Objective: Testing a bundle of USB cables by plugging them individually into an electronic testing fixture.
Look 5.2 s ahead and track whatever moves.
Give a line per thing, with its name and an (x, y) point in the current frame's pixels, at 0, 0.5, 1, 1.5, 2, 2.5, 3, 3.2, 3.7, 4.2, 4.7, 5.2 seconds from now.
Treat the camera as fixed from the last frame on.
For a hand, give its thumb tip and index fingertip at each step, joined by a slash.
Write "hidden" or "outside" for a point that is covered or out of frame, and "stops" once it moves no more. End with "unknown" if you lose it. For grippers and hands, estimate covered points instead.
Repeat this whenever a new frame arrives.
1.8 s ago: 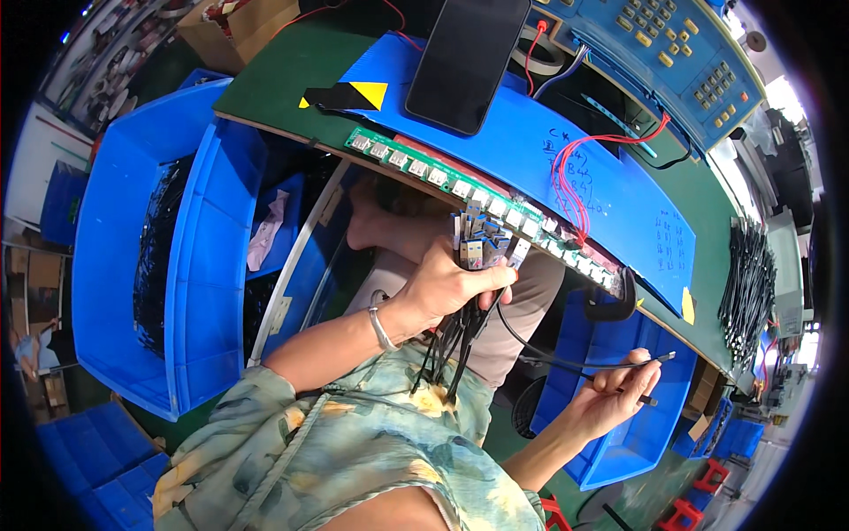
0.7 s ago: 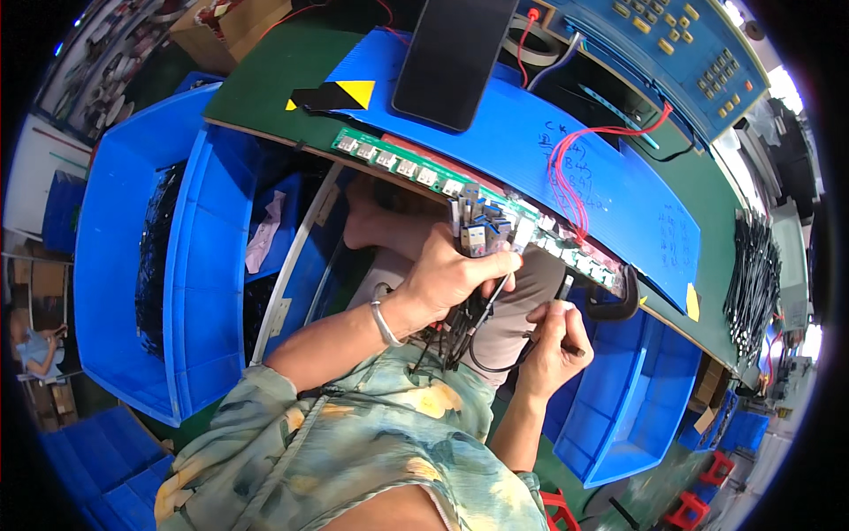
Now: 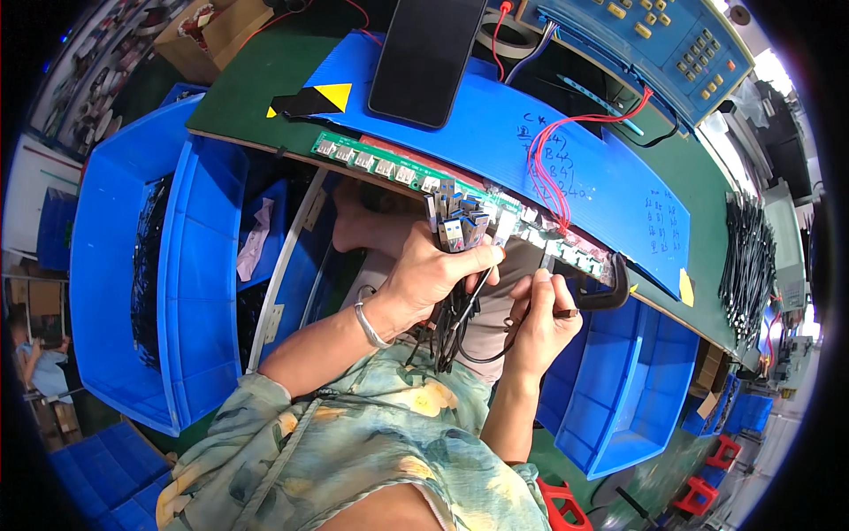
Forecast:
large bundle of black USB cables with blue-tipped plugs: (460, 248) (461, 247) (464, 245) (437, 252) (471, 290) (474, 293) (445, 306) (424, 321) (446, 260) (460, 245) stops
small bunch of black USB cables: (541, 316) (533, 304) (531, 296) (530, 397) (537, 315) (556, 333) (532, 374) (558, 380) (574, 355) (546, 320) (544, 312) (547, 303)
left hand: (499, 250)/(497, 256) (497, 251)/(494, 254) (500, 249)/(497, 255) (478, 259)/(477, 263) (498, 325)/(503, 315) (507, 317)/(504, 312) (488, 337)/(482, 345) (464, 360)/(454, 360) (489, 264)/(483, 275) (502, 247)/(499, 260) stops
right hand: (543, 271)/(527, 295) (545, 258)/(514, 280) (552, 249)/(515, 271) (577, 377)/(528, 384) (510, 302)/(515, 300) (523, 299)/(532, 323) (531, 339)/(521, 360) (577, 352)/(562, 359) (604, 324)/(585, 331) (552, 285)/(544, 303) (542, 275)/(535, 291) (549, 269)/(543, 281)

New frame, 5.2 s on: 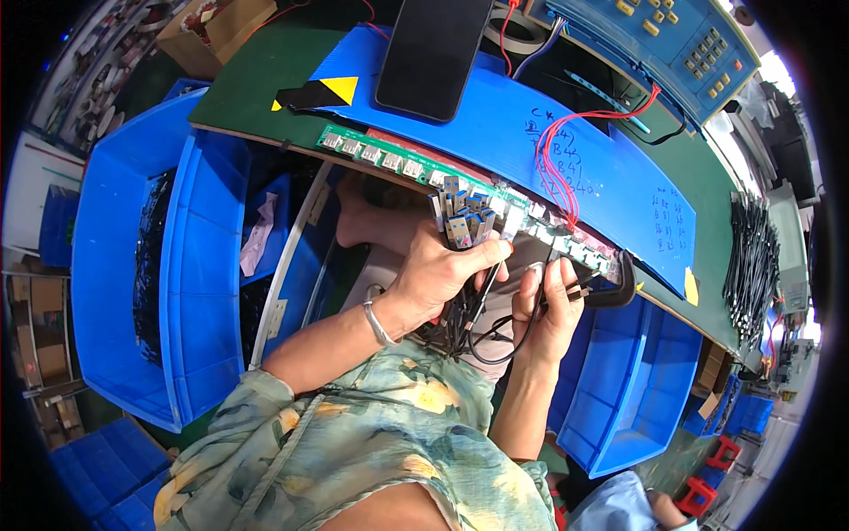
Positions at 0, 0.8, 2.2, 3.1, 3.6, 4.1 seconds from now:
large bundle of black USB cables with blue-tipped plugs: (464, 239) (441, 258) (448, 254) (301, 293) (412, 307) (453, 250)
small bunch of black USB cables: (553, 300) (576, 361) (561, 341) (572, 398) (593, 391) (576, 334)
left hand: (507, 244)/(505, 254) (483, 260)/(482, 265) (493, 264)/(492, 264) (332, 370)/(343, 348) (457, 338)/(447, 343) (498, 259)/(493, 263)
right hand: (555, 266)/(550, 278) (602, 336)/(580, 323) (542, 301)/(526, 316) (579, 374)/(554, 388) (618, 362)/(605, 349) (580, 303)/(569, 313)

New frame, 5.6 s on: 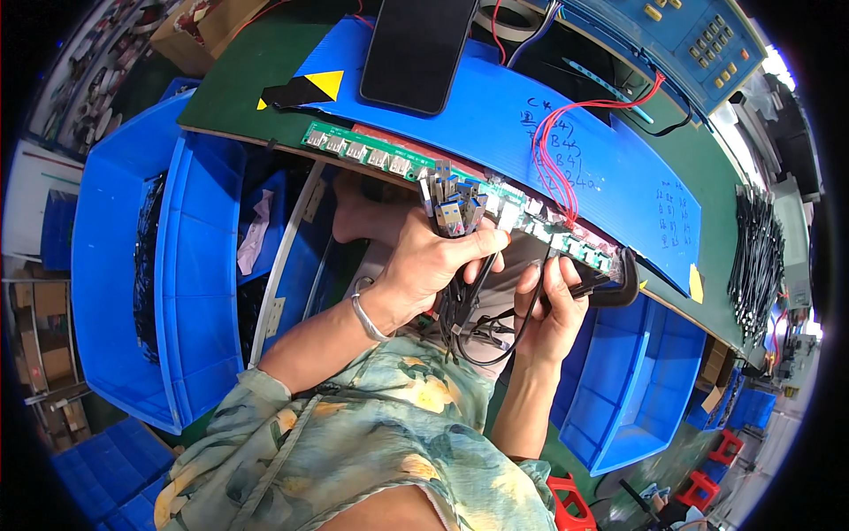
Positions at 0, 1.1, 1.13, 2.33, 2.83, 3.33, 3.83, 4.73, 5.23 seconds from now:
large bundle of black USB cables with blue-tipped plugs: (455, 224) (359, 254) (381, 273) (461, 330) (462, 326) (471, 327) (413, 243) (436, 277) (453, 287)
small bunch of black USB cables: (560, 297) (525, 343) (515, 341) (538, 316) (532, 321) (541, 316) (565, 370) (542, 342) (570, 318)
left hand: (502, 234)/(499, 245) (418, 278)/(422, 231) (435, 295)/(445, 247) (481, 363)/(478, 349) (491, 361)/(483, 356) (493, 363)/(485, 358) (468, 260)/(477, 265) (478, 291)/(486, 283) (484, 318)/(495, 302)
right hand: (559, 264)/(548, 283) (489, 335)/(473, 338) (481, 333)/(473, 344) (584, 287)/(533, 297) (602, 305)/(546, 282) (524, 329)/(495, 325) (531, 358)/(525, 370) (498, 323)/(502, 328) (510, 302)/(513, 312)

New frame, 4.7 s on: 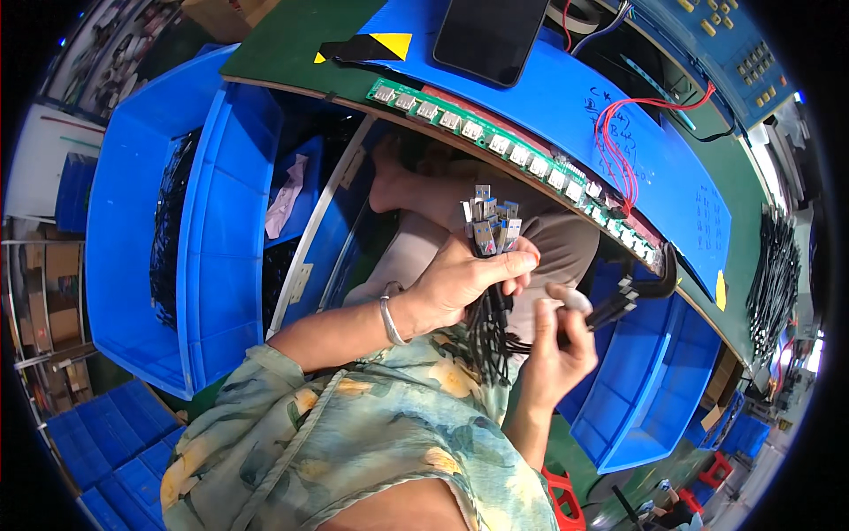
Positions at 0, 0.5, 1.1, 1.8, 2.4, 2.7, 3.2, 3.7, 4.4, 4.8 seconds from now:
large bundle of black USB cables with blue-tipped plugs: (490, 250) (505, 261) (450, 258) (422, 238) (473, 243) (406, 210) (380, 237) (490, 223) (514, 208) (514, 206)
small bunch of black USB cables: (584, 325) (615, 303) (556, 268) (541, 254) (564, 296) (571, 334) (610, 347) (618, 314) (613, 270) (615, 268)
left hand: (532, 266)/(538, 260) (534, 294)/(544, 280) (498, 268)/(504, 254) (481, 234)/(484, 215) (512, 256)/(511, 257) (485, 223)/(496, 220) (421, 275)/(414, 263) (536, 244)/(529, 250) (561, 217)/(557, 227) (561, 216)/(558, 224)
right hand: (543, 302)/(546, 308) (559, 282)/(561, 291) (526, 276)/(536, 280) (514, 270)/(520, 267) (515, 289)/(514, 290) (546, 320)/(533, 329) (610, 330)/(595, 329) (602, 296)/(587, 312) (594, 255)/(579, 274) (596, 249)/(581, 267)

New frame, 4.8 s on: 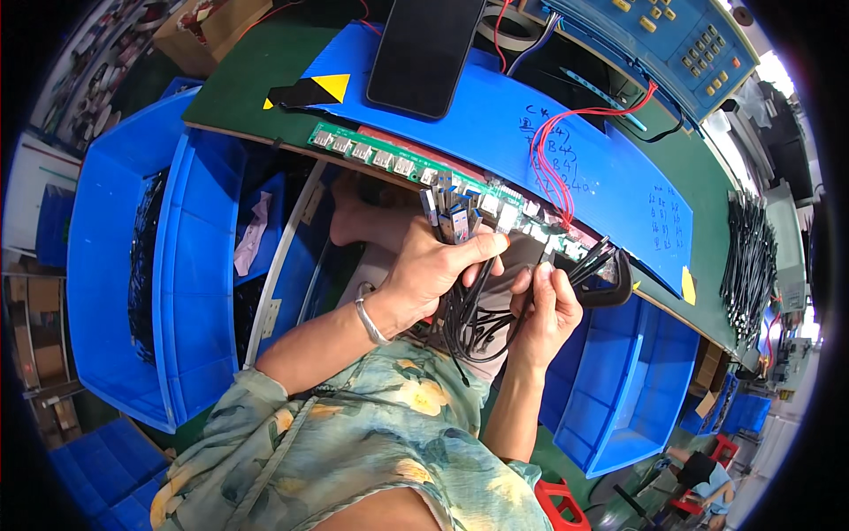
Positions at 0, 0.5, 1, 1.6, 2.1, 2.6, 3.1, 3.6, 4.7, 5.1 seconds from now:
right hand: (544, 266)/(530, 285) (548, 262)/(537, 277) (545, 273)/(534, 295) (543, 278)/(532, 298) (550, 258)/(539, 273) (552, 259)/(540, 279) (556, 256)/(543, 277) (559, 255)/(539, 264) (551, 262)/(537, 282) (551, 258)/(538, 275)

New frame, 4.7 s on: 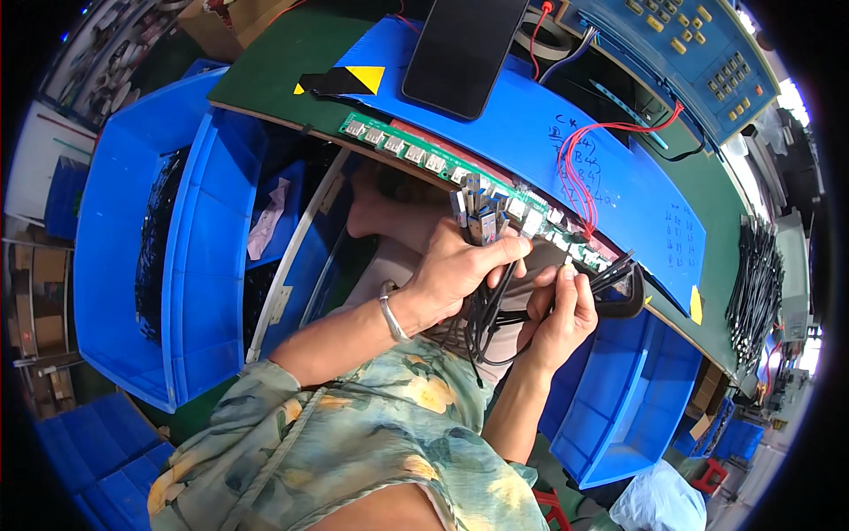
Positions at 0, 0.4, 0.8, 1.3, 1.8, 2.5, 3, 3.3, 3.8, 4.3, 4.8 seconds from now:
large bundle of black USB cables with blue-tipped plugs: (482, 235) (480, 233) (482, 232) (486, 239) (483, 225) (470, 244) (477, 285) (456, 263) (482, 278) (483, 294) (332, 225)
small bunch of black USB cables: (586, 288) (587, 284) (590, 279) (591, 286) (571, 286) (552, 298) (509, 324) (505, 323) (490, 340) (560, 320) (607, 351)
left hand: (524, 245)/(520, 259) (525, 242)/(521, 252) (527, 241)/(523, 251) (525, 249)/(522, 261) (526, 234)/(523, 240) (515, 255)/(510, 264) (486, 311)/(483, 301) (494, 298)/(493, 286) (502, 318)/(493, 307) (491, 333)/(471, 334) (401, 241)/(426, 229)
right hand: (569, 269)/(554, 287) (569, 266)/(555, 281) (572, 261)/(556, 274) (572, 266)/(556, 282) (550, 273)/(531, 281) (529, 296)/(513, 313) (477, 340)/(476, 360) (472, 335)/(477, 364) (452, 334)/(469, 317) (513, 291)/(513, 281) (611, 302)/(607, 299)

